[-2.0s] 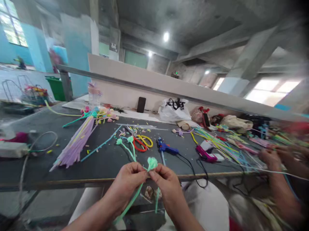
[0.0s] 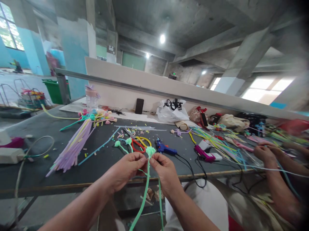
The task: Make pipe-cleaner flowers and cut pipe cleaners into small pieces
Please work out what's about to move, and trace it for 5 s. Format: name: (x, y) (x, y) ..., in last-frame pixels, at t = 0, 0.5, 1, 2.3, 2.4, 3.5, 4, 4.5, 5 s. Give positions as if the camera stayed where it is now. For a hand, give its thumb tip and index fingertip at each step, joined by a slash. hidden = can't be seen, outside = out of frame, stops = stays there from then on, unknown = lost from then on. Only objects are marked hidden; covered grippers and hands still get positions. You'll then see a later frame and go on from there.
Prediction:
green pipe-cleaner flower with two stems: (150, 154) (149, 156) (150, 155) (151, 137) (150, 135) (147, 145) stops
left hand: (148, 158)/(148, 164) (150, 162)/(145, 166) (149, 162)/(146, 166) (146, 140)/(147, 144) (149, 137)/(150, 140) unknown
right hand: (149, 160)/(151, 163) (148, 161)/(150, 164) (148, 161)/(150, 164) (149, 140)/(152, 147) (149, 137)/(150, 143) (150, 151)/(147, 155) (146, 145)/(151, 151) (146, 146)/(148, 151) (148, 150)/(147, 154)

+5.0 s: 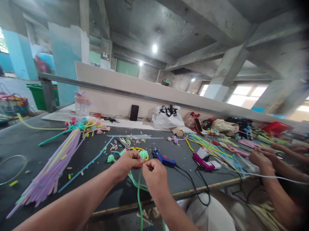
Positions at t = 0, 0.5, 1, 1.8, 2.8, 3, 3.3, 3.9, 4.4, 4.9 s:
left hand: (146, 161)/(143, 164) (145, 159)/(143, 165) (145, 165)/(144, 167) (148, 164)/(143, 166) (147, 165)/(146, 168) (148, 165)/(145, 167) (150, 165)/(141, 168) (147, 164)/(149, 165) (149, 163)/(144, 167) (149, 164)/(145, 168)
right hand: (145, 166)/(144, 170) (147, 163)/(149, 169) (146, 168)/(145, 170) (148, 168)/(147, 174) (146, 170)/(147, 173) (146, 169)/(148, 173) (147, 170)/(147, 176) (149, 168)/(149, 173) (147, 167)/(148, 172) (148, 169)/(148, 175)

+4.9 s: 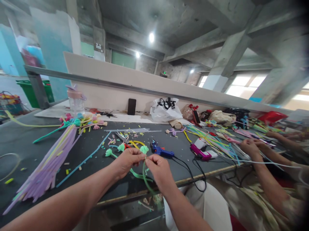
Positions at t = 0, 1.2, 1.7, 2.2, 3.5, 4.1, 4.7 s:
green pipe-cleaner flower with two stems: (144, 151) (142, 161) (141, 165) (140, 163) (142, 164) (141, 163) (140, 164)
left hand: (147, 156)/(143, 160) (147, 166)/(143, 171) (146, 172)/(143, 176) (144, 169)/(139, 177) (146, 171)/(147, 173) (145, 170)/(140, 177) (144, 170)/(139, 177)
right hand: (146, 161)/(146, 166) (147, 173)/(145, 179) (142, 177)/(144, 187) (143, 176)/(140, 182) (148, 177)/(146, 183) (144, 175)/(146, 181) (146, 177)/(144, 184)

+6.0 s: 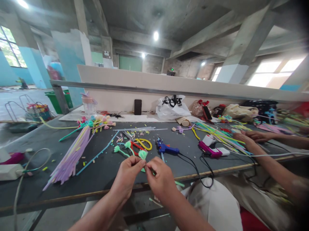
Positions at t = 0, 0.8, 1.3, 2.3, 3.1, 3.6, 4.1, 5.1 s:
green pipe-cleaner flower with two stems: (143, 156) (143, 156) (144, 157) (142, 160) (143, 159) (151, 155) (154, 155) (161, 150)
green pipe-cleaner flower: (128, 146) (128, 146) (128, 146) (128, 146) (128, 146) (128, 146) (134, 141) (155, 145)
left hand: (146, 161)/(144, 167) (146, 161)/(145, 168) (147, 164)/(142, 170) (143, 167)/(140, 173) (145, 165)/(143, 169) (135, 156)/(135, 161) (135, 143)/(133, 148) (145, 163)/(149, 159)
right hand: (148, 167)/(146, 174) (147, 166)/(150, 173) (148, 170)/(149, 178) (148, 171)/(147, 179) (147, 170)/(149, 179) (153, 164)/(152, 169) (155, 165)/(154, 170) (156, 153)/(157, 161)

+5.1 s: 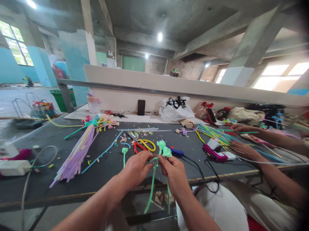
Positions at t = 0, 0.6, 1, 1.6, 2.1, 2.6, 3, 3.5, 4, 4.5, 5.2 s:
green pipe-cleaner flower with two stems: (167, 153) (161, 161) (158, 164) (157, 163) (158, 164) (156, 164) (156, 164) (155, 162) stops
green pipe-cleaner flower: (161, 147) (153, 155) (151, 157) (149, 156) (151, 157) (149, 156) (148, 157) (145, 156) stops
left hand: (150, 165)/(154, 161) (150, 171)/(147, 177) (150, 169)/(144, 173) (150, 169)/(148, 174) (150, 171)/(149, 175) (148, 170)/(147, 176) (148, 171)/(147, 173) (146, 171)/(145, 172) (146, 171)/(145, 173) (145, 171)/(145, 174) (142, 173)/(146, 176)
right hand: (161, 156)/(162, 163) (153, 167)/(156, 179) (151, 169)/(150, 177) (149, 170)/(144, 174) (150, 171)/(144, 165) (149, 172)/(144, 178) (149, 169)/(146, 176) (148, 169)/(147, 171) (148, 166)/(146, 167) (146, 170)/(146, 171) (149, 172)/(147, 177)

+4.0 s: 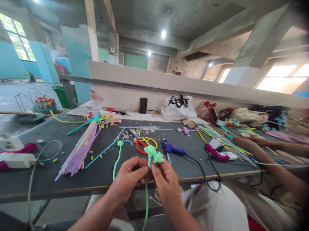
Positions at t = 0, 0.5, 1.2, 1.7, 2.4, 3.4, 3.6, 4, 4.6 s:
green pipe-cleaner flower with two stems: (158, 158) (159, 158) (157, 157) (156, 156) (155, 152) (157, 159) (153, 161) (152, 158) (157, 156)
green pipe-cleaner flower: (150, 152) (151, 152) (150, 153) (149, 152) (148, 149) (152, 159) (147, 162) (148, 159) (152, 156)
left hand: (149, 167)/(149, 169) (148, 168)/(149, 170) (146, 169)/(150, 172) (145, 168)/(150, 167) (145, 166)/(151, 163) (155, 166)/(158, 167) (154, 170)/(156, 171) (155, 166)/(156, 167) (152, 172)/(151, 170)
right hand: (152, 163)/(150, 164) (150, 167)/(150, 167) (153, 168)/(150, 173) (150, 166)/(148, 171) (150, 163)/(147, 165) (153, 172)/(153, 176) (152, 177)/(153, 180) (150, 176)/(152, 177) (152, 170)/(155, 174)

